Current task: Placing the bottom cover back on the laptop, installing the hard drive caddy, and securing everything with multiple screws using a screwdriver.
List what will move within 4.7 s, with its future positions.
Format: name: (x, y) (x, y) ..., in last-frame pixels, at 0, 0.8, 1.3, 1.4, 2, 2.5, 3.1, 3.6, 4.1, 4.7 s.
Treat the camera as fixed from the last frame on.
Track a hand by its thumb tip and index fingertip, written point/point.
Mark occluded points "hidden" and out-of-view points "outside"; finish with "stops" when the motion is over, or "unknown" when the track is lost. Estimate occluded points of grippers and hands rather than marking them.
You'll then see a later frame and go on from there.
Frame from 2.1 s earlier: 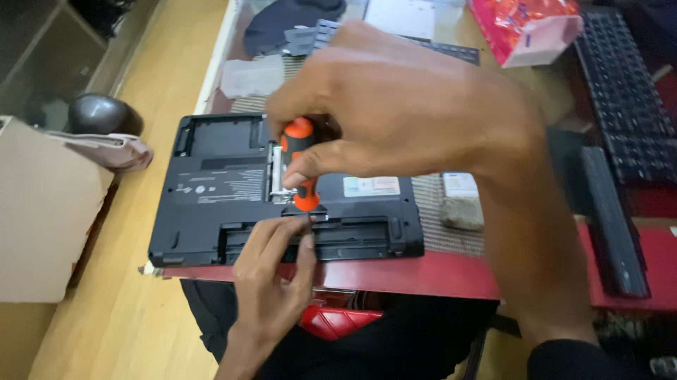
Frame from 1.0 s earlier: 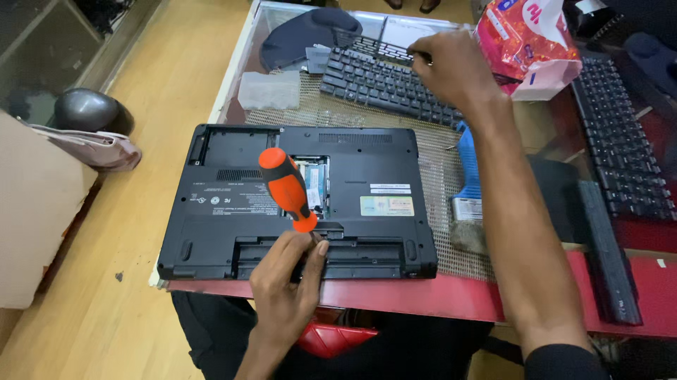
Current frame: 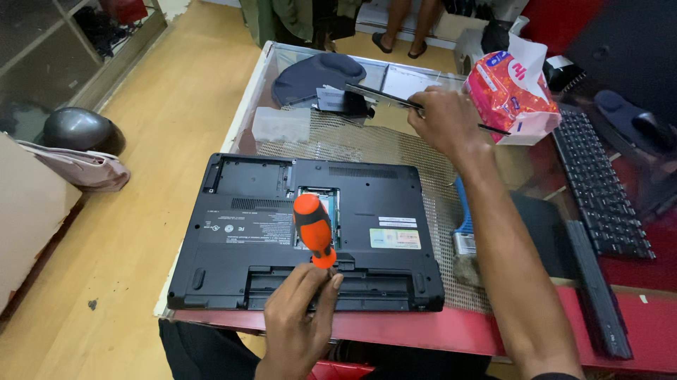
orange and black screwdriver: (318, 241) (312, 247) (340, 273) (341, 265) (359, 287) (351, 279) (362, 265) (363, 266) (362, 272) (354, 272)
small black laptop keyboard: (410, 104) (396, 116) (412, 126) stops
left hand: (337, 278)/(333, 286) (336, 279)/(336, 287) (344, 287)/(344, 284) (346, 285)/(337, 295) (349, 288)/(365, 274) (345, 287)/(356, 286) (343, 287)/(350, 276) (325, 312)/(323, 296) (324, 317)/(320, 297) (325, 319)/(321, 296)
right hand: (410, 109)/(411, 101) (378, 132)/(376, 117) (366, 276)/(338, 255) (355, 293)/(351, 242) (391, 266)/(350, 251) (361, 290)/(367, 270) (351, 283)/(360, 263) (358, 278)/(359, 251) (350, 279)/(376, 263) (357, 279)/(356, 262)

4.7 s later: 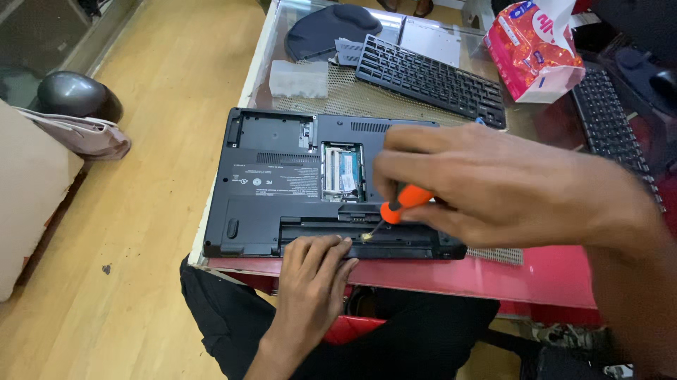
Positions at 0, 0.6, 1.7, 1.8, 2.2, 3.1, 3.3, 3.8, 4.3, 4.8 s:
orange and black screwdriver: (397, 208) (395, 210) (394, 204) (398, 204) (397, 202) (553, 229) (554, 229) (564, 237) (569, 249) (573, 256)
left hand: (355, 262)/(351, 241) (354, 261)/(351, 240) (354, 260)/(351, 241) (354, 262)/(352, 240) (272, 133)/(285, 128) (294, 83)/(306, 92) (305, 76)/(308, 86) (303, 78)/(309, 82) (303, 76)/(306, 79) (309, 87)/(295, 84)
right hand: (399, 214)/(398, 198) (389, 207)/(407, 201) (381, 215)/(401, 204) (385, 215)/(399, 205) (390, 216)/(399, 195) (574, 251)/(582, 213) (575, 252)/(583, 213) (577, 250)/(587, 225) (578, 262)/(592, 234) (585, 271)/(593, 241)

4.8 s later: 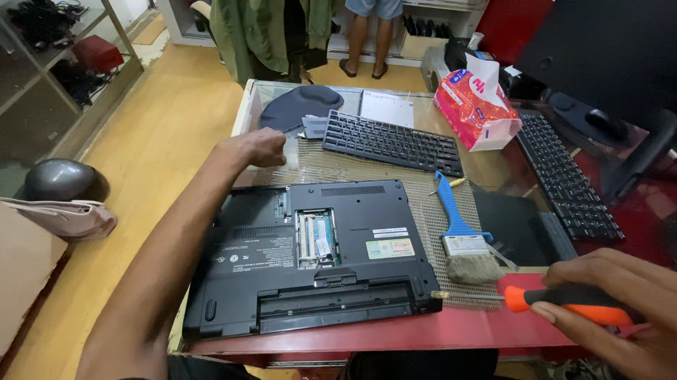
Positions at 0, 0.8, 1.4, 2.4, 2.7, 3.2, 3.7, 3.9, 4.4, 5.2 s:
orange and black screwdriver: (529, 300) (471, 215) (442, 212) (317, 250) (323, 245) (338, 236) (333, 261) (321, 264) (315, 258) (284, 266)
tiny screw: hidden (345, 180) (334, 181) (244, 233) (213, 252) (220, 254) (276, 313) (267, 316) (267, 308) hidden
left hand: (282, 160)/(269, 159) (338, 168)/(340, 167) (338, 174)/(342, 176) (213, 251)/(222, 252) (206, 247)/(222, 245) (219, 258)/(219, 246) (273, 343)/(271, 313) (272, 345)/(272, 324) (261, 330)/(269, 322) (290, 298)/(291, 295)
right hand: (541, 314)/(543, 284) (489, 215)/(507, 208) (459, 215)/(474, 209) (327, 258)/(346, 242) (335, 243)/(352, 237) (352, 228)/(365, 219) (339, 240)/(356, 206) (323, 244)/(339, 213) (316, 239)/(332, 212) (290, 285)/(295, 213)

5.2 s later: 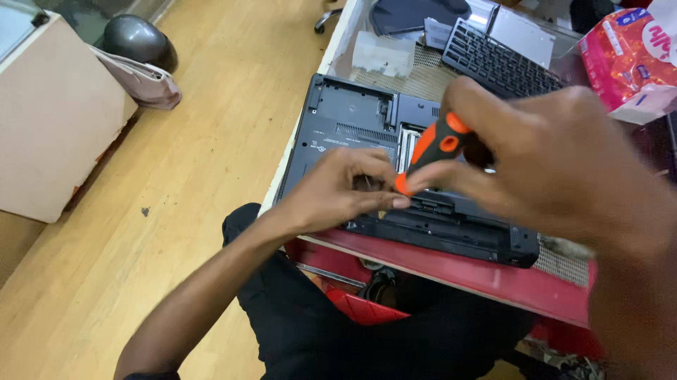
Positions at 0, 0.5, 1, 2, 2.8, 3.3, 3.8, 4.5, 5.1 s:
orange and black screwdriver: (417, 171) (427, 177) (426, 182) (455, 186) (438, 179) (420, 180) (450, 185) (416, 192) (450, 187)
left hand: (407, 206)/(405, 205) (414, 211)/(414, 205) (410, 215)/(415, 213) (378, 42)/(386, 51) (383, 40)/(386, 49) (386, 55)/(387, 62) (401, 24)/(419, 28) (415, 42)/(441, 9) (408, 64)/(413, 59)
right hand: (419, 192)/(450, 115) (483, 138)/(494, 123) (426, 201)/(445, 154) (464, 208)/(467, 178) (439, 193)/(440, 174) (425, 194)/(427, 177) (464, 202)/(456, 179) (410, 214)/(414, 190) (442, 194)/(461, 170)

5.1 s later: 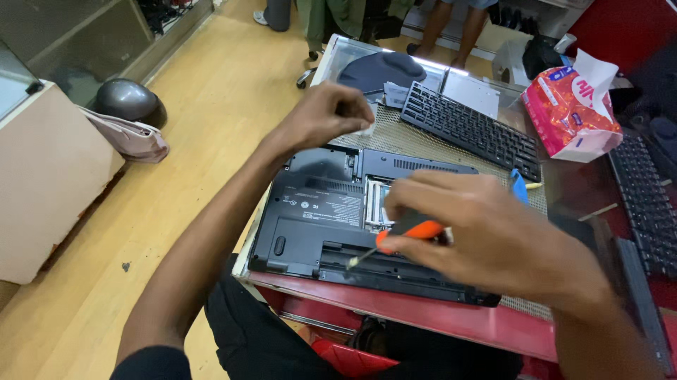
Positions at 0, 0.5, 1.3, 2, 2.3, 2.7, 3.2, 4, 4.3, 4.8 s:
orange and black screwdriver: (394, 239) (498, 170) (456, 185) (435, 203) (460, 174) (382, 206) (360, 223) (351, 233) (353, 222) (354, 232)
tiny screw: hidden (372, 145) (339, 156) (325, 179) (328, 204) (336, 261) (323, 273) hidden hidden hidden
left hand: (364, 125)/(368, 120) (375, 134)/(374, 135) (338, 158)/(341, 152) (326, 173)/(324, 174) (329, 185)/(311, 134) (305, 282)/(300, 248) (303, 280)/(283, 243) (357, 260)/(356, 257) (353, 246)/(359, 253) (351, 255)/(358, 247)
right hand: (387, 245)/(402, 223) (523, 162)/(548, 159) (477, 181)/(498, 176) (442, 214)/(468, 203) (469, 183)/(514, 156) (382, 182)/(399, 146) (356, 207)/(368, 175) (333, 216)/(358, 203) (348, 178)/(360, 164) (348, 220)/(351, 199)

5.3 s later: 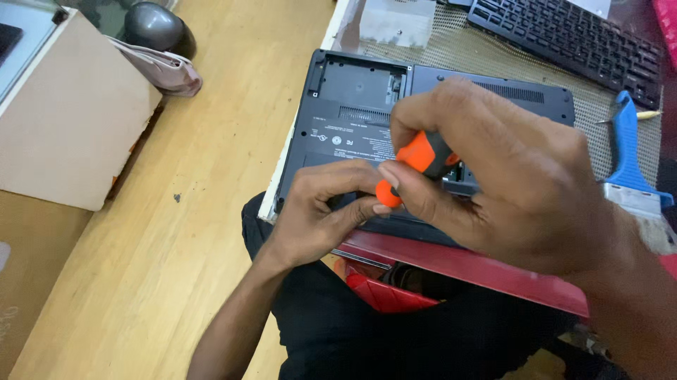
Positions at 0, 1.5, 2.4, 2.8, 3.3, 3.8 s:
orange and black screwdriver: (395, 186) (442, 185) (512, 171) (572, 171) (544, 131) (425, 173)
left hand: (391, 207)/(399, 195) (353, 229)/(364, 211) (377, 220)/(373, 199) (407, 202)/(406, 197) (394, 208)/(359, 154) (354, 243)/(328, 194)
right hand: (388, 179)/(392, 142) (465, 154)/(489, 135) (589, 132)/(623, 112) (639, 145)/(664, 131) (598, 135)/(660, 88) (441, 161)/(463, 110)

